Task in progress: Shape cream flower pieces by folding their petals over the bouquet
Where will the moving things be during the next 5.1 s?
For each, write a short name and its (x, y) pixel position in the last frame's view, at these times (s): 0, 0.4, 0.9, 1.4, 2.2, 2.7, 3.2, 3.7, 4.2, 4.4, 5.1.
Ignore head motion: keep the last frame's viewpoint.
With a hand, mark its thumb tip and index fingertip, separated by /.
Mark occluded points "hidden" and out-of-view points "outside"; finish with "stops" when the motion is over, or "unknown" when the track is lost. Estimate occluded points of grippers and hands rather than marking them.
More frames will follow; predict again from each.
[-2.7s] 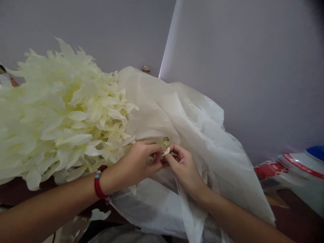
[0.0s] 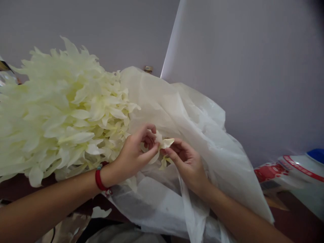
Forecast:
stack of cream fabric flower pieces: (164, 143) (166, 145) (162, 151) (163, 151) (168, 156) (164, 150) (165, 152) (168, 146) (167, 147) (166, 147) (168, 150)
left hand: (160, 144)/(157, 137) (167, 150)/(164, 151) (167, 149)/(165, 149) (167, 148)/(164, 151) (165, 155)/(163, 161) unknown
right hand: (164, 148)/(163, 143) (166, 146)/(162, 143) (167, 147)/(163, 142) (165, 148)/(161, 143) (165, 148)/(167, 149) (166, 142)/(165, 144) (168, 144)/(165, 138) (170, 144)/(165, 140) (171, 144)/(164, 141) (169, 145)/(164, 143) (165, 148)/(167, 154)

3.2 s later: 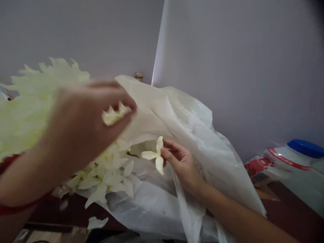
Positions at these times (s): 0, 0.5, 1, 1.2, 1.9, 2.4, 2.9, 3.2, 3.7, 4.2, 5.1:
stack of cream fabric flower pieces: (157, 155) (159, 150) (158, 150) (158, 151) (161, 153) (158, 150) (162, 150) (164, 156) (160, 149) (159, 151) (161, 153)
right hand: (159, 147)/(157, 141) (160, 147)/(157, 144) (161, 147)/(156, 145) (159, 149)/(156, 147) (157, 151)/(161, 157) (156, 148)/(157, 154) (161, 142)/(163, 150) (159, 144)/(158, 148) (160, 147)/(158, 148) (159, 148)/(156, 147) (159, 148)/(157, 150)

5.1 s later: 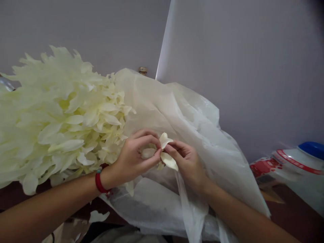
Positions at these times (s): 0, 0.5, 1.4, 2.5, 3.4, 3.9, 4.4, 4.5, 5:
stack of cream fabric flower pieces: (165, 151) (165, 154) (167, 144) (168, 146) (169, 149) (161, 149) (162, 149) (163, 149) (163, 152)
left hand: (161, 148)/(161, 151) (166, 157)/(171, 155) (168, 150)/(166, 151) (160, 148)/(165, 153) (170, 146)/(165, 159) unknown
right hand: (163, 145)/(160, 147) (164, 143)/(162, 145) (166, 149)/(161, 164) (166, 150)/(164, 164) (164, 143)/(165, 154) (163, 140)/(157, 148) (164, 141)/(159, 144) (164, 143)/(160, 143) (161, 147)/(160, 140)

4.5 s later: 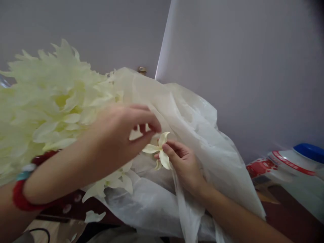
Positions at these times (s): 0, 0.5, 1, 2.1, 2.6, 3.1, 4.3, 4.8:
stack of cream fabric flower pieces: (160, 149) (161, 152) (160, 154) (165, 155) (165, 151) (162, 145) (164, 141) (165, 140)
single cream fabric flower piece: hidden hidden hidden hidden hidden (152, 134) (157, 149) hidden
left hand: (152, 129)/(156, 135) (165, 144)/(165, 148) (161, 149)/(161, 153) (158, 157)/(159, 161) (163, 153)/(161, 146) (162, 140)/(155, 134) (166, 137)/(154, 136) unknown
right hand: (162, 143)/(158, 143) (159, 147)/(158, 140) (158, 149)/(156, 143) (160, 146)/(163, 149) (159, 144)/(158, 143) (157, 155)/(159, 142) (164, 140)/(165, 142) (165, 141)/(165, 140)

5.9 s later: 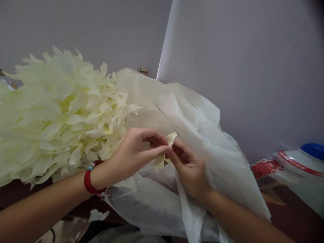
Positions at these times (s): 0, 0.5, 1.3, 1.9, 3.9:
single cream fabric flower piece: hidden hidden hidden (162, 149) (37, 54)
left hand: (174, 148)/(171, 149) (170, 150)/(169, 154) (164, 152)/(162, 158) (157, 142)/(164, 136) (163, 155)/(159, 164)
right hand: (166, 149)/(163, 146) (164, 152)/(162, 151) (164, 144)/(168, 149) (164, 144)/(168, 142) (161, 145)/(161, 153)

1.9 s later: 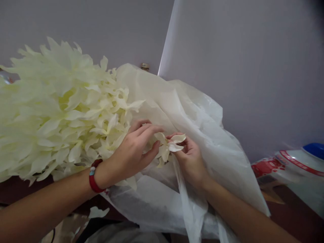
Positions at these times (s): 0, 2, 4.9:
stack of cream fabric flower pieces: (171, 143) (170, 148) (161, 147)
single cream fabric flower piece: (164, 146) (31, 41) hidden
left hand: (158, 140)/(165, 134) (165, 152)/(161, 162) unknown
right hand: (165, 142)/(169, 140) (162, 143)/(162, 151) (158, 147)/(158, 145)

